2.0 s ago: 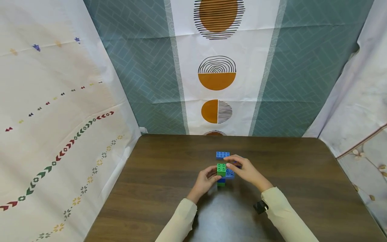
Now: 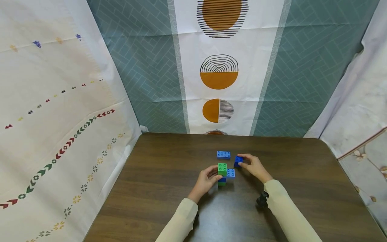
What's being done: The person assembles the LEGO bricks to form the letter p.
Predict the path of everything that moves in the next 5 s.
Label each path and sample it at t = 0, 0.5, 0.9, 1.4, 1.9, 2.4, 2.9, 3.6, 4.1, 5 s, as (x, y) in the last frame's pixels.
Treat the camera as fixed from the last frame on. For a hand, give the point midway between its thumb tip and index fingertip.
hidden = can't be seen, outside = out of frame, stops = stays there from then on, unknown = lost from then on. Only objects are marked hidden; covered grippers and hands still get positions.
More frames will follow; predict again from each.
dark blue square LEGO brick: (239, 162) (239, 161) (240, 162) (240, 165) (239, 167) (237, 170) stops
right hand: (237, 160) (237, 160) (238, 161) (238, 163) (237, 165) (235, 168) stops

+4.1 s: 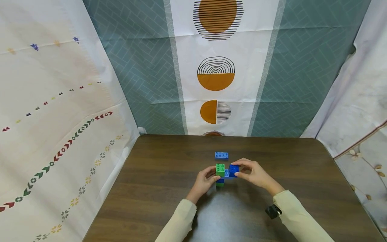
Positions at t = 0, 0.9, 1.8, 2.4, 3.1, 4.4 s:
right hand: (232, 170) (231, 169) (232, 150) (228, 150) (226, 155) (228, 157)

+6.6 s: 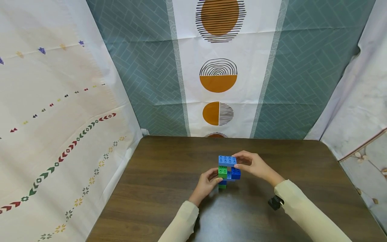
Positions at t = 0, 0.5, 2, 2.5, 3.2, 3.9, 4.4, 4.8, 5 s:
right hand: (232, 161) (232, 166) (227, 168) (225, 168) (225, 169) (235, 168) (238, 171) (238, 169) (238, 165)

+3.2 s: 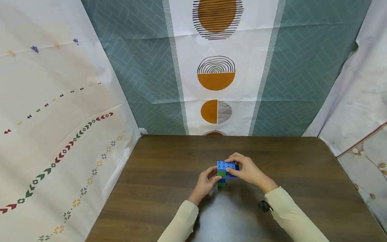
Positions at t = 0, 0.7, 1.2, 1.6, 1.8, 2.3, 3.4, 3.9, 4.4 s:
dark blue square LEGO brick: (235, 174) (235, 174) (234, 171) (235, 170) (234, 167) (232, 165) (230, 167) stops
light blue long LEGO brick: (226, 166) (226, 166) (226, 165) (226, 163) (226, 160) (224, 157) (223, 159) stops
right hand: (224, 167) (234, 166) (237, 169) (237, 167) (237, 164) (236, 161) (232, 167) stops

